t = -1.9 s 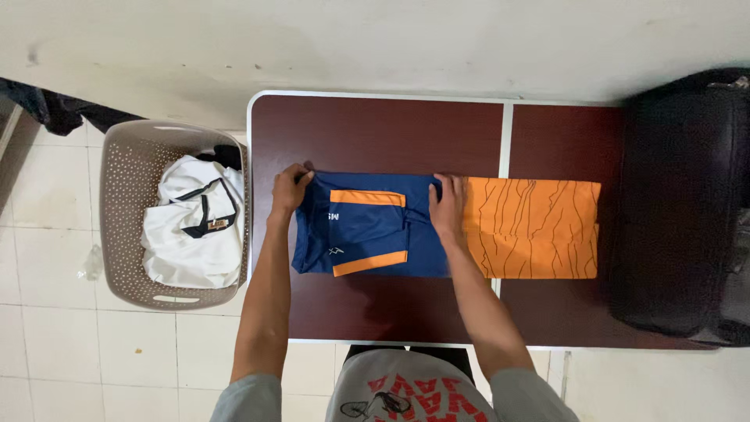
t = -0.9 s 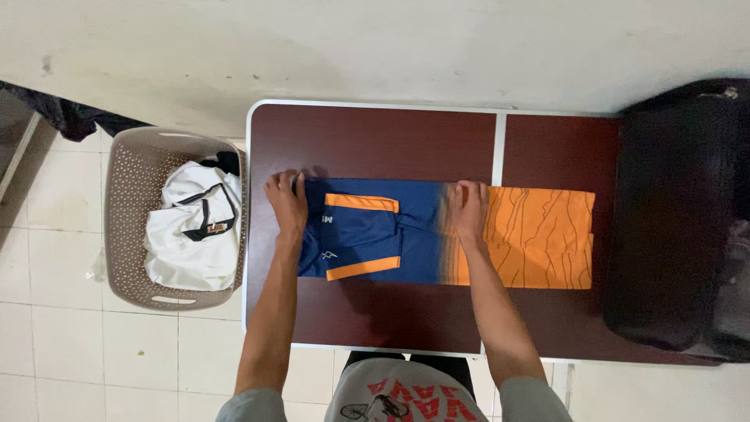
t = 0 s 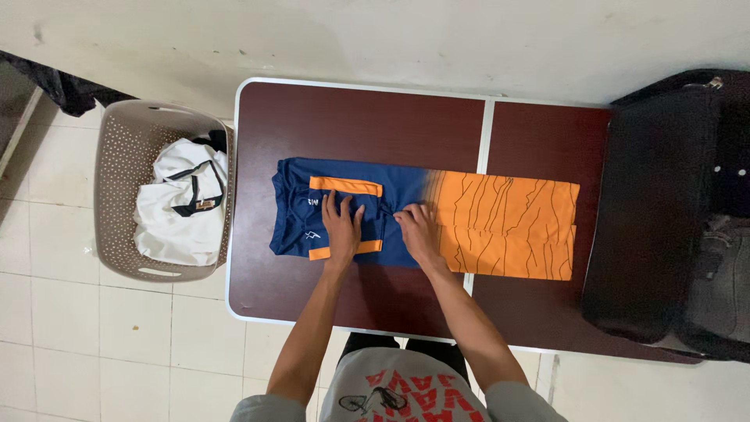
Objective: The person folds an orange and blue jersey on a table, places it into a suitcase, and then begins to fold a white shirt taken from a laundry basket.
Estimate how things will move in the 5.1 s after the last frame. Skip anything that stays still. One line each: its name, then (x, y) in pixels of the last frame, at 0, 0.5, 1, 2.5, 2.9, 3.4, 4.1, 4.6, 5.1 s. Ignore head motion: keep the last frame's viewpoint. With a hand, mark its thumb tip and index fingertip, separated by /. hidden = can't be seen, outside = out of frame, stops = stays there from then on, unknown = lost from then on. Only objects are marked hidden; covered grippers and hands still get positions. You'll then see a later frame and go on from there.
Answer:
orange and blue jersey: (431, 216) (424, 219) (424, 217) (427, 210) (423, 209) (425, 206) (424, 205) (414, 205) (388, 202)
left hand: (361, 209)/(348, 196) (371, 198)/(339, 185) (386, 201)/(338, 182) (482, 228)/(467, 198) (480, 234)/(465, 205) (478, 233)/(461, 205) (475, 233)/(461, 205) (471, 185)/(475, 187) (427, 186)/(423, 182)
right hand: (397, 218)/(397, 216) (482, 199)/(495, 181) (519, 199)/(528, 178) (555, 214)/(585, 209) (559, 222)/(574, 231) (559, 223)/(567, 230) (568, 220)/(571, 212) (505, 210)/(502, 192) (422, 224)/(421, 208)

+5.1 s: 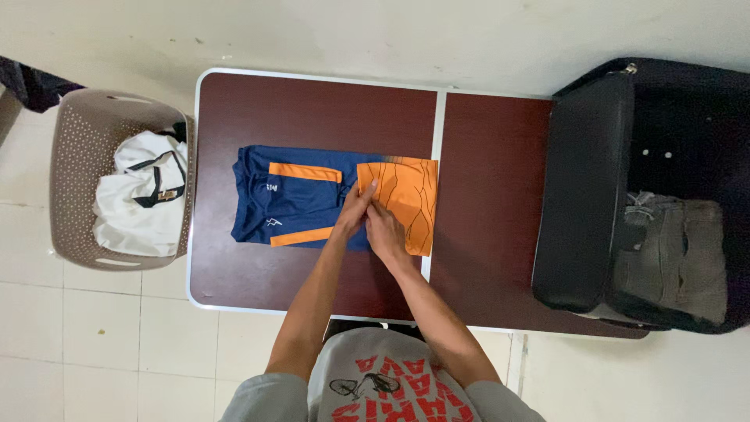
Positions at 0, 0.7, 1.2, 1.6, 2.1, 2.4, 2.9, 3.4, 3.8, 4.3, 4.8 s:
left hand: (374, 183)/(374, 180) (360, 190)/(346, 173) (356, 212)/(342, 187) (353, 207)/(347, 198) (352, 167)/(349, 161) (353, 163)/(350, 158) (345, 159)/(347, 150) (383, 223)/(377, 197) (384, 227)/(366, 203) (376, 229)/(360, 207) (389, 218)/(371, 193)
right hand: (369, 219)/(368, 204) (415, 214)/(422, 203) (428, 195)/(437, 183) (416, 166)/(418, 165) (420, 160)/(421, 163) (420, 162)/(423, 163) (415, 163)/(422, 161) (390, 211)/(396, 190) (397, 212)/(404, 190) (401, 209)/(408, 187) (393, 217)/(402, 194)

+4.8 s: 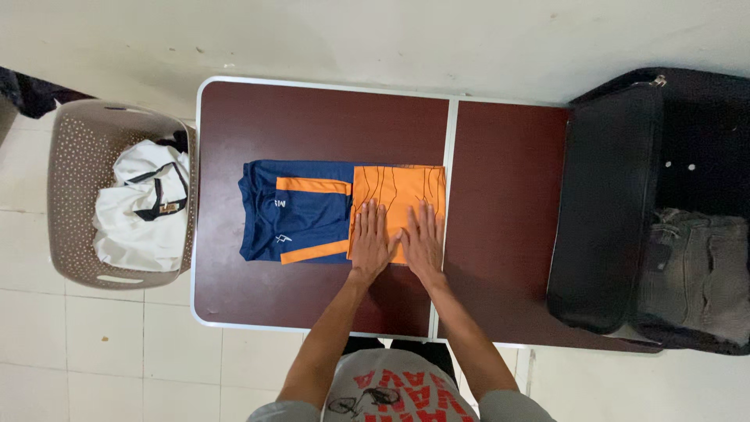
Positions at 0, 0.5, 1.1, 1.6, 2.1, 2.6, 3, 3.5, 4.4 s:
orange and blue jersey: (343, 212) (345, 213) (344, 213) (342, 214) (342, 214) (340, 213) (341, 211) (346, 206) (423, 207)
left hand: (398, 232)/(379, 206) (400, 233)/(380, 205) (395, 221)/(387, 198) (397, 188)/(376, 163) (395, 189)/(375, 165) (395, 224)/(379, 199) (374, 230)/(363, 208) (367, 228)/(345, 206) (428, 240)/(429, 220)
right hand: (402, 230)/(412, 206) (395, 208)/(403, 185) (417, 193)/(426, 171) (420, 197)/(436, 176) (425, 193)/(441, 172) (402, 224)/(406, 202) (423, 216)/(441, 199) (434, 209)/(440, 213) (501, 208)/(510, 194)

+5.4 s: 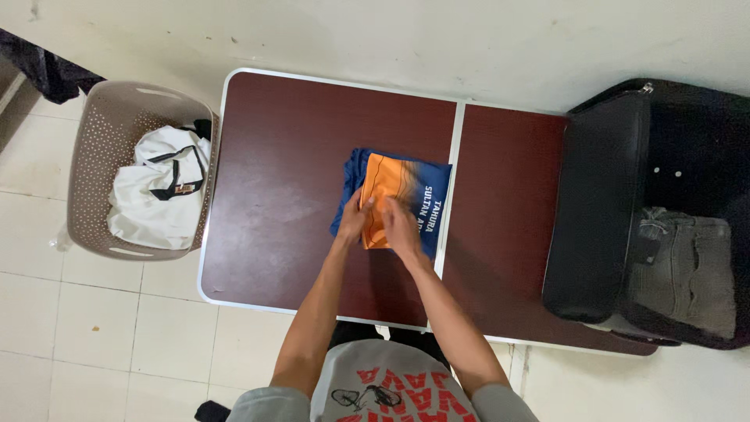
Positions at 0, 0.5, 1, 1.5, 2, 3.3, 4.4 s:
orange and blue jersey: (395, 197) (394, 205) (392, 205) (393, 205) (394, 213) (397, 204) (397, 204)
left hand: (374, 198)/(371, 186) (361, 203)/(350, 201) (355, 218)/(353, 204) (385, 237)/(376, 211) (369, 170)/(359, 166) (392, 199)/(382, 173) (376, 255)/(383, 243)
right hand: (386, 210)/(387, 196) (408, 225)/(421, 205) (402, 233)/(412, 212) (400, 239)/(405, 219) (438, 178)/(445, 168) (413, 196)/(421, 179) (391, 255)/(393, 245)

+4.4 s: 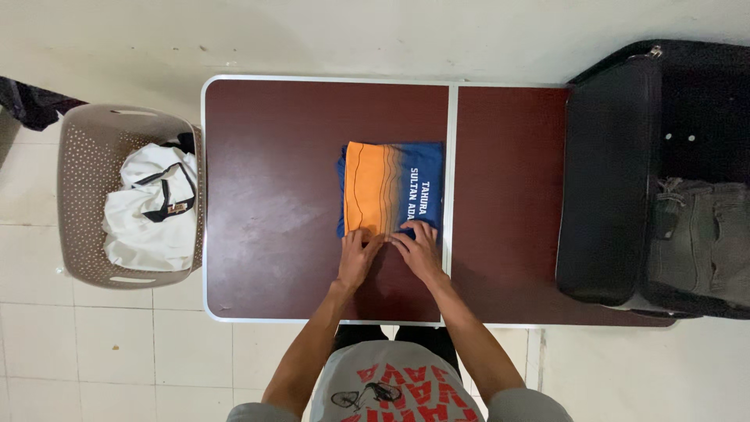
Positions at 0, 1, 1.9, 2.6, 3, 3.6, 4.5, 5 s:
left hand: (377, 247)/(383, 234) (371, 247)/(375, 239) (383, 218)/(362, 195) (372, 177)/(356, 160) (357, 138)/(352, 143) (358, 145)/(348, 152) (343, 149)/(336, 144) (390, 195)/(369, 168)
right hand: (393, 244)/(393, 234) (392, 242)/(394, 238) (405, 212)/(420, 192) (413, 179)/(421, 163) (437, 145)/(440, 135) (436, 144)/(440, 146) (434, 143)/(439, 143) (426, 177)/(439, 178)

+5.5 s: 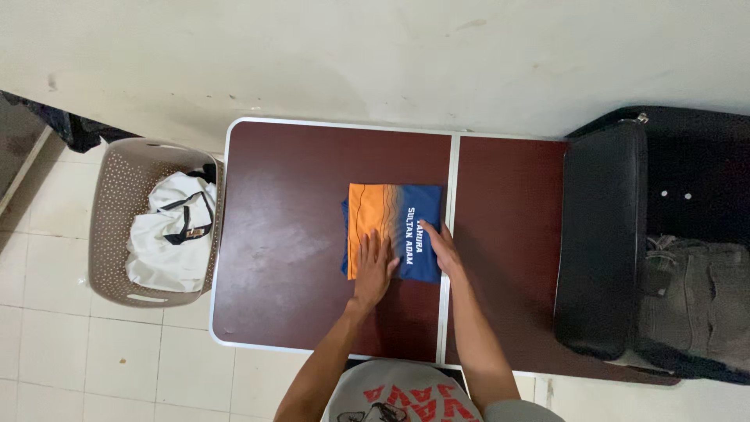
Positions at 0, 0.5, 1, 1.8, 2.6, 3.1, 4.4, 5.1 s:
orange and blue jersey: (393, 231) (392, 227) (436, 164) (411, 229) (405, 227) (407, 227) (414, 240) (414, 241)
left hand: (396, 258)/(385, 235) (382, 241)/(377, 218) (387, 181)/(391, 176) (366, 240)/(361, 235) (366, 222)/(359, 230) (359, 247)/(355, 251) (368, 197)/(367, 198) (369, 197)/(366, 197)
right hand: (422, 222)/(430, 219) (422, 223)/(428, 213) (443, 169)/(446, 142) (395, 282)/(391, 259) (447, 233)/(450, 234) (443, 258)/(447, 258) (454, 213)/(458, 211) (453, 215)/(456, 216)

